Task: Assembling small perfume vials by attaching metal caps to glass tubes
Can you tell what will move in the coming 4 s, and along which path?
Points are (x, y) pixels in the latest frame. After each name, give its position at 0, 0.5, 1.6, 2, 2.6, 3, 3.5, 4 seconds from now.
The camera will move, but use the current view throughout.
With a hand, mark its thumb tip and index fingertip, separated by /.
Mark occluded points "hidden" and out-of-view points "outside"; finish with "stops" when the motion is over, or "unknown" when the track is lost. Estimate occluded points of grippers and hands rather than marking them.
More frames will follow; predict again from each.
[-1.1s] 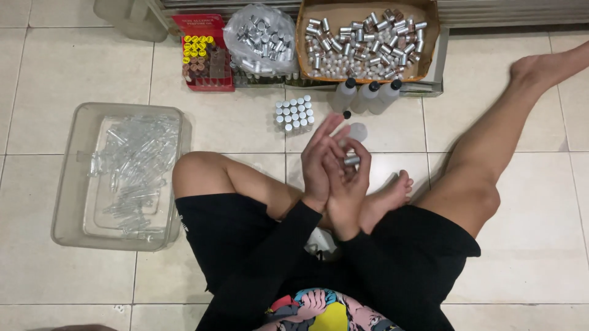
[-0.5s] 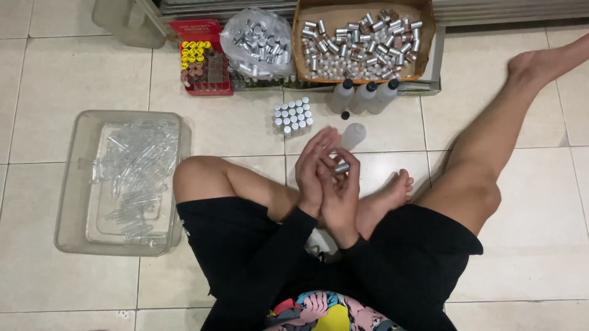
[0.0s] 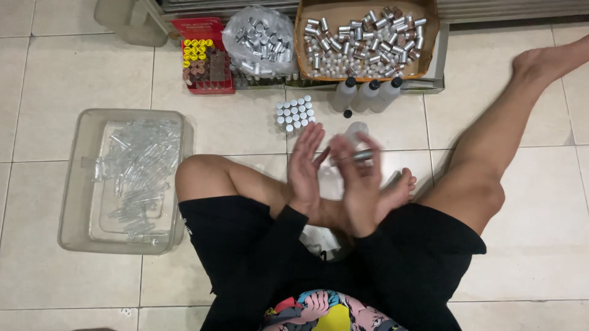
small glass vial with silver cap: hidden (322, 163) (278, 137) (285, 137) (285, 133) stops
small glass vial with silver cap: (363, 155) (338, 162) (326, 142) (320, 133) (317, 124) stops
left hand: (299, 143)/(309, 121) (328, 172)/(321, 147) (284, 141)/(280, 131) (285, 143)/(281, 135) (286, 137)/(282, 131) (289, 141)/(281, 135) (295, 139)/(278, 134) (297, 139)/(279, 136)
right hand: (343, 149)/(361, 132) (327, 163)/(329, 154) (316, 152)/(322, 138) (310, 146)/(318, 130) (312, 135)/(314, 123) (310, 138)/(314, 126) (299, 140)/(316, 125) (300, 136)/(313, 128)

